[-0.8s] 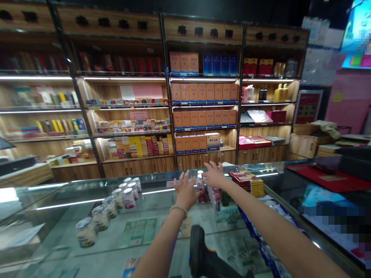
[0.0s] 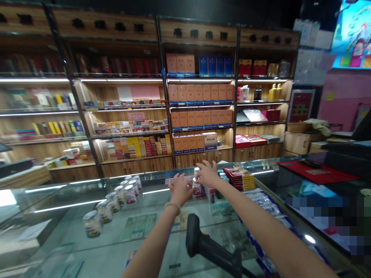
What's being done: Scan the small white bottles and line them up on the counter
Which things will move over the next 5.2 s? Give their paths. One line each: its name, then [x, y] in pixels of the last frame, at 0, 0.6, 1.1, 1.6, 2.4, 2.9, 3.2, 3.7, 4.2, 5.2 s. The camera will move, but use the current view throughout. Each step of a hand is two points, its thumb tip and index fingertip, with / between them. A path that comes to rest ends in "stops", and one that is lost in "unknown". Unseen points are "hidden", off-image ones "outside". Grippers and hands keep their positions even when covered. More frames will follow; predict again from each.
small white bottle with pink label: [197, 183] [197, 197] [198, 197] [198, 195] [196, 191] stops
left hand: [194, 189]/[192, 188] [194, 200]/[192, 199] [193, 203]/[192, 202] [193, 203]/[194, 203] [191, 195]/[190, 194] [190, 193]/[191, 193] [192, 194]/[192, 194] [199, 198]/[194, 198] [197, 197]/[193, 200] [190, 194]/[188, 196]
right hand: [195, 182]/[196, 180] [197, 191]/[196, 189] [197, 191]/[197, 189] [202, 198]/[198, 182] [201, 196]/[198, 179] [200, 198]/[198, 177] [201, 203]/[197, 178] [198, 207]/[193, 183] [198, 206]/[196, 182] [204, 193]/[199, 181]

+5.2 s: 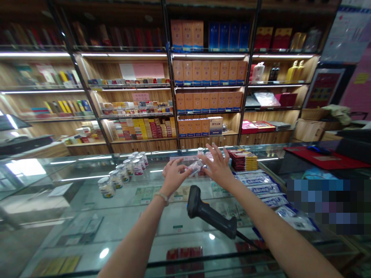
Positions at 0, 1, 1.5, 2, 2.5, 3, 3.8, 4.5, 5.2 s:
small white bottle with pink label: [195, 168] [192, 166] [192, 166] [192, 167] [191, 166] [189, 165] stops
black handheld barcode scanner: [207, 213] [207, 213] [207, 213] [207, 213] [201, 208] [204, 209] [203, 209] [201, 206] [203, 206]
left hand: [191, 169]/[189, 171] [189, 173]/[187, 164] [186, 172]/[186, 164] [188, 173]/[187, 164] [187, 173]/[186, 164] [185, 171]/[184, 162] stops
right hand: [204, 169]/[199, 157] [202, 168]/[200, 161] [204, 167]/[200, 150] [196, 221]/[203, 192] [201, 215]/[202, 205] [207, 222]/[203, 199] [202, 218]/[201, 196] [199, 212]/[203, 202] [198, 216]/[204, 204]

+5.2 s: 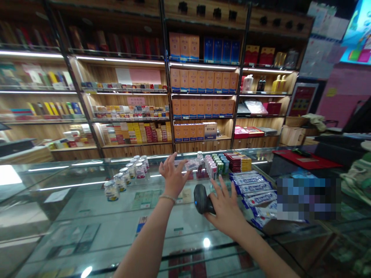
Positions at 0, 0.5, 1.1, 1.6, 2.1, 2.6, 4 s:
small white bottle with pink label: [192, 164] [192, 165] [197, 165] [198, 165] [196, 164] [194, 163] [131, 191]
black handheld barcode scanner: [207, 204] [207, 207] [212, 213] stops
left hand: [189, 170]/[187, 163] [190, 169]/[187, 162] [194, 170]/[192, 163] [200, 175]/[195, 162] [197, 171]/[192, 165] [197, 170]/[189, 166] [119, 199]/[121, 187]
right hand: [203, 212]/[209, 201] [198, 214]/[206, 201] [207, 159]/[208, 163] [204, 160]/[205, 158] [202, 160]/[202, 153] [195, 158]/[199, 157] [130, 188]/[135, 183]

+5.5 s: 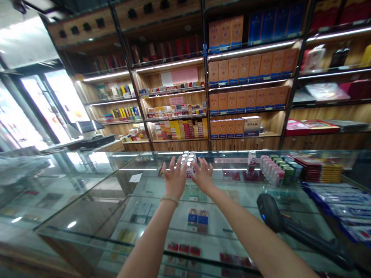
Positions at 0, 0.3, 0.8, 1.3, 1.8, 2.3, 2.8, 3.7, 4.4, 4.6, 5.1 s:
small white bottle with pink label: [252, 158] [252, 158] [252, 158] [252, 158] [252, 158] [252, 158] [252, 158] [252, 158] [250, 155] [249, 157] [252, 166]
left hand: [184, 173]/[188, 164] [185, 174]/[188, 162] [187, 174]/[187, 160] [192, 166]/[188, 153] [217, 162]/[210, 151] [245, 158]/[237, 148] [251, 153]/[243, 144] [253, 155]/[246, 150] [249, 157]/[248, 156] [248, 161]/[247, 159] [250, 170]/[249, 168]
right hand: [194, 175]/[191, 164] [193, 176]/[192, 162] [189, 175]/[190, 159] [203, 169]/[201, 151] [228, 165]/[226, 150] [261, 158]/[259, 145] [269, 151]/[268, 142] [254, 147]/[254, 145] [250, 150]/[250, 149] [250, 153]/[251, 152] [253, 161]/[255, 161]

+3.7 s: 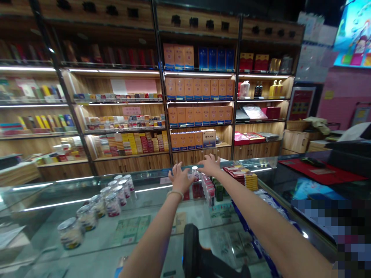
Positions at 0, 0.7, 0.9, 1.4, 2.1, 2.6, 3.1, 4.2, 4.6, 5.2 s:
small white bottle with pink label: [195, 173] [194, 177] [192, 180] [191, 193] [192, 194] [195, 193] [198, 195] [193, 187] [194, 190] [192, 191]
left hand: [195, 177]/[190, 171] [193, 180]/[192, 178] [191, 185]/[190, 182] [189, 198]/[189, 195] [189, 197]/[187, 195] [192, 195]/[191, 194] [195, 196]/[196, 193] [184, 188]/[184, 187] [185, 190]/[184, 192] [187, 199]/[184, 186]
right hand: [196, 169]/[198, 165] [193, 172]/[194, 171] [191, 176]/[193, 175] [189, 188]/[193, 186] [192, 187]/[193, 185] [198, 185]/[196, 178] [198, 187]/[198, 185] [203, 185]/[201, 179] [203, 191]/[200, 183] [204, 190]/[201, 181]

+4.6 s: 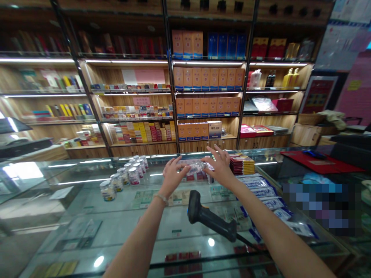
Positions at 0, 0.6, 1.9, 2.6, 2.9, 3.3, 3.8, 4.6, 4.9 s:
small white bottle with pink label: [197, 167] [195, 167] [193, 166] [192, 167] [193, 167] [189, 165] [189, 164] [187, 162] [186, 162]
black handheld barcode scanner: [208, 217] [208, 217] [208, 217] [208, 217] [201, 212] [202, 209] [203, 208] [205, 196] [205, 201]
left hand: [189, 167]/[188, 168] [190, 173]/[188, 163] [190, 170]/[187, 164] [189, 172]/[187, 165] [189, 173]/[186, 165] [188, 171]/[183, 163] [187, 170]/[182, 162] [184, 168]/[180, 161] [184, 168]/[179, 161]
right hand: [204, 168]/[201, 162] [205, 167]/[202, 161] [195, 198]/[196, 175] [196, 224]/[203, 199] [199, 220]/[203, 207] [203, 222]/[200, 201] [200, 218]/[202, 209] [205, 203]/[204, 191] [201, 205]/[206, 196]

